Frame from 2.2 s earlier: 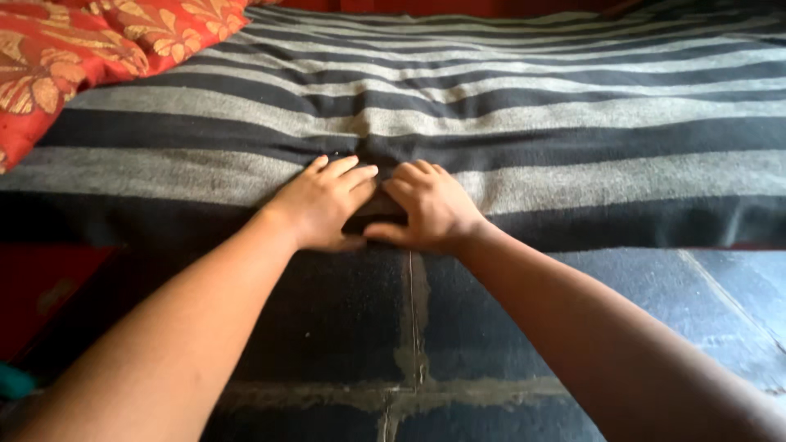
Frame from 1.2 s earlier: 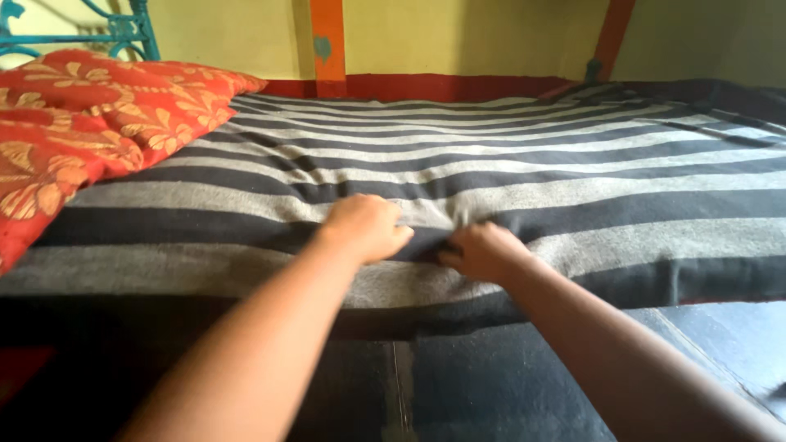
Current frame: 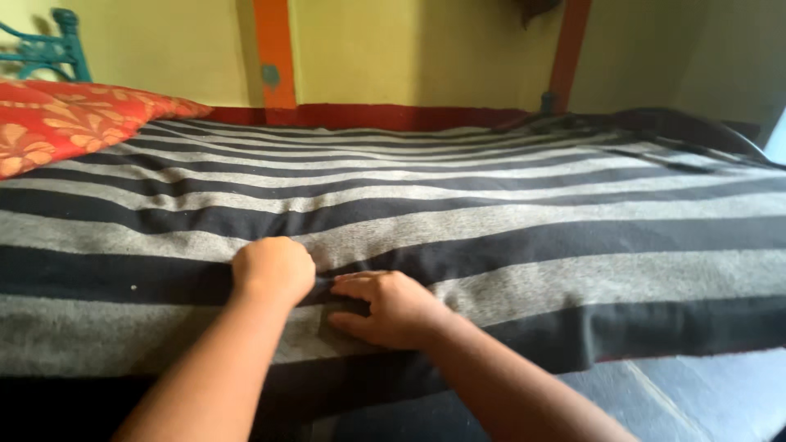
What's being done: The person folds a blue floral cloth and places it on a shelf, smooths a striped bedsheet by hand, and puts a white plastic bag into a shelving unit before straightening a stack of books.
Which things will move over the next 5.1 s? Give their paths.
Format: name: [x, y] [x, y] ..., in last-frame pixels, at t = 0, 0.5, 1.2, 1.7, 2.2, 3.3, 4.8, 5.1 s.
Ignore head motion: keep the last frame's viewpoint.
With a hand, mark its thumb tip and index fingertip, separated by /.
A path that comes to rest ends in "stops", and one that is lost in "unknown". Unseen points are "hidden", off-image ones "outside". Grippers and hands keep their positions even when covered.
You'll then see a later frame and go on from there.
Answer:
black and grey striped bedsheet: [405, 203] [472, 213] [501, 219] [480, 207] [428, 235] [428, 235] [514, 208] [517, 197]
left hand: [299, 260]/[294, 267] [482, 361]/[520, 296] [513, 342]/[518, 345] [585, 348]/[553, 347] [552, 217]/[516, 165] [557, 139]/[524, 123] [785, 287]/[719, 277] outside/[777, 281]
right hand: [334, 318]/[338, 284] [541, 271]/[529, 254] [670, 312]/[673, 315] [630, 346]/[637, 339] [631, 202]/[624, 166] [605, 115]/[597, 102] outside outside/[763, 257]

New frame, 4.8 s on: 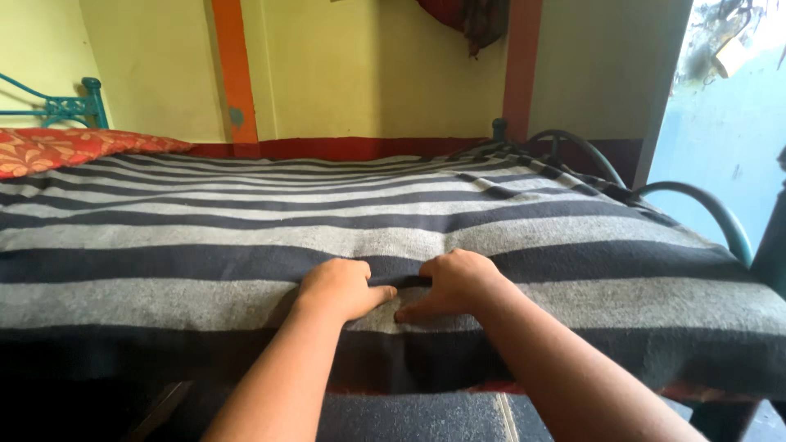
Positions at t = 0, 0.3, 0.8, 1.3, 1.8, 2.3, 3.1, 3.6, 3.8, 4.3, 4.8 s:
black and grey striped bedsheet: [356, 227] [359, 217] [361, 218] [359, 215] [356, 217] [354, 219] [280, 211] stops
left hand: [390, 295]/[362, 285] [401, 304]/[390, 290] [389, 401]/[382, 285] [388, 334]/[394, 293] [389, 339]/[394, 290] [395, 349]/[397, 298] [399, 298]/[371, 262] [350, 256]/[332, 212] [352, 175]/[338, 139] outside unknown
right hand: [401, 326]/[429, 287] [402, 325]/[421, 273] [406, 388]/[400, 288] [427, 373]/[411, 307] [564, 319]/[565, 305] [622, 380]/[618, 369] [439, 272]/[429, 259] [403, 235]/[401, 210] [436, 148]/[431, 121] outside outside

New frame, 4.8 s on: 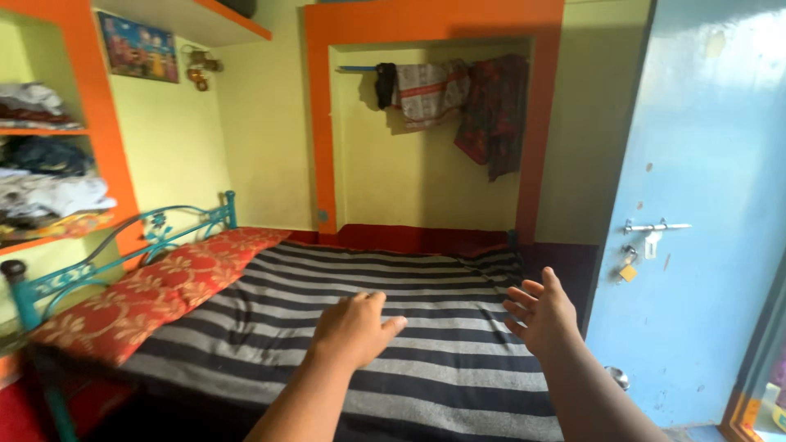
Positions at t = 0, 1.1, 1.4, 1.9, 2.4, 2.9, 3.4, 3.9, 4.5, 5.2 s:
white printed plastic bag: hidden outside outside outside outside outside outside outside outside [139, 282]
left hand: [403, 321]/[378, 304] outside outside outside outside outside outside outside outside [55, 212]/[60, 211]
right hand: [548, 272]/[524, 282] [222, 345]/[214, 355] [174, 327]/[167, 339] [48, 292]/[13, 293] [10, 307]/[10, 320] outside outside outside outside/[4, 382] [178, 226]/[191, 229]

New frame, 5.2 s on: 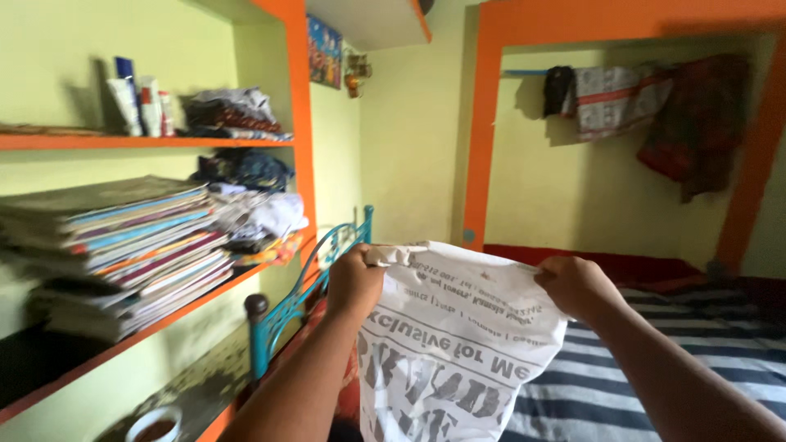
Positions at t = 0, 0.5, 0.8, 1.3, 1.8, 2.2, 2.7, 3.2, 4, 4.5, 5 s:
white printed plastic bag: [448, 350] [460, 238] [475, 210] [496, 195] [474, 226] [459, 226] [473, 226] [473, 207] [475, 228] [460, 220] [487, 218]
left hand: [385, 255]/[380, 252] [414, 148]/[406, 159] [422, 134]/[421, 147] [444, 162]/[435, 177] [423, 166]/[416, 167] [448, 161]/[443, 153] [450, 177]/[452, 178] [449, 167]/[446, 174] [456, 169]/[460, 170] [455, 169]/[458, 168] [468, 209]/[476, 169]
right hand: [539, 276]/[541, 279] [572, 152]/[551, 165] [515, 244]/[520, 213] [518, 165]/[509, 170] [513, 184]/[522, 191] [459, 200]/[468, 184] [468, 184]/[470, 182] [484, 188]/[494, 177] [449, 195]/[470, 146] [468, 202]/[477, 183] [489, 195]/[482, 191]

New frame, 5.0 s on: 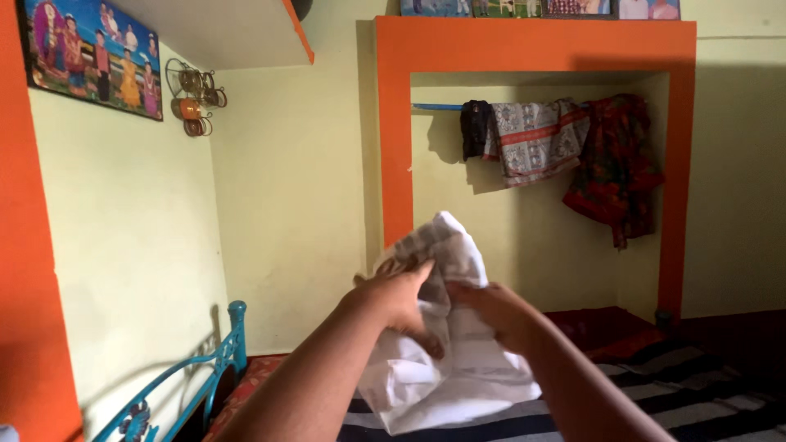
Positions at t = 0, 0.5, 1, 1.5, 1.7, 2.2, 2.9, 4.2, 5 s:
white printed plastic bag: [448, 331] [458, 345] [444, 311] [438, 279] [433, 298] [397, 369] [407, 319] [350, 345] [330, 366]
left hand: [433, 363]/[426, 256] [410, 353]/[420, 295] [397, 306]/[393, 284] [415, 301]/[429, 260] [421, 293]/[413, 299] [438, 295]/[400, 289] [375, 256]/[365, 282] [281, 319]/[305, 326] [241, 343]/[230, 348]
right hand: [457, 304]/[438, 292] [495, 273]/[475, 268] [496, 250]/[527, 241] [477, 260]/[443, 265] [449, 289]/[432, 284] [406, 362]/[402, 315] [452, 315]/[443, 315] [434, 323]/[420, 323] [452, 314]/[422, 335]

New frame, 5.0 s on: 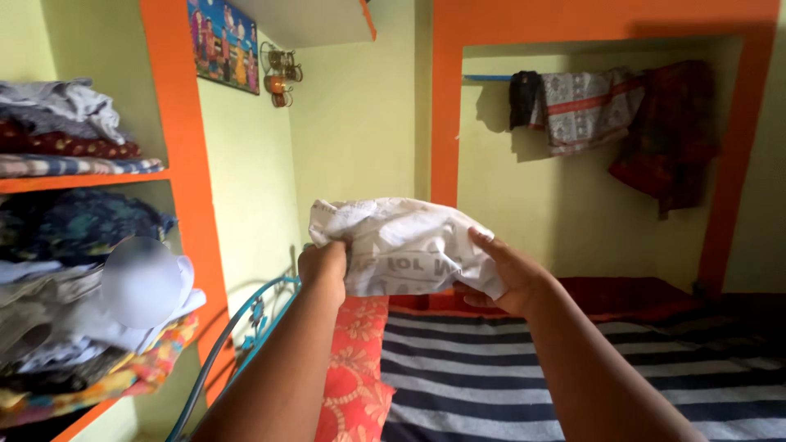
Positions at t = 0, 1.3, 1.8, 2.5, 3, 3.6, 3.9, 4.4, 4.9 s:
white printed plastic bag: [403, 248] [60, 348] [66, 260] [16, 266] outside [5, 288] outside outside hidden
left hand: [345, 243]/[336, 248] [101, 362]/[25, 331] [56, 279]/[17, 243] outside outside outside [61, 261]/[49, 235] [255, 335]/[249, 320] [289, 376]/[271, 350]
right hand: [476, 227]/[457, 244] [153, 405]/[166, 389] [146, 300]/[161, 276] [18, 331]/[43, 311] [10, 357]/[15, 343] [60, 350]/[70, 317] [187, 324]/[207, 301] [308, 347]/[328, 334] [363, 397]/[383, 390]

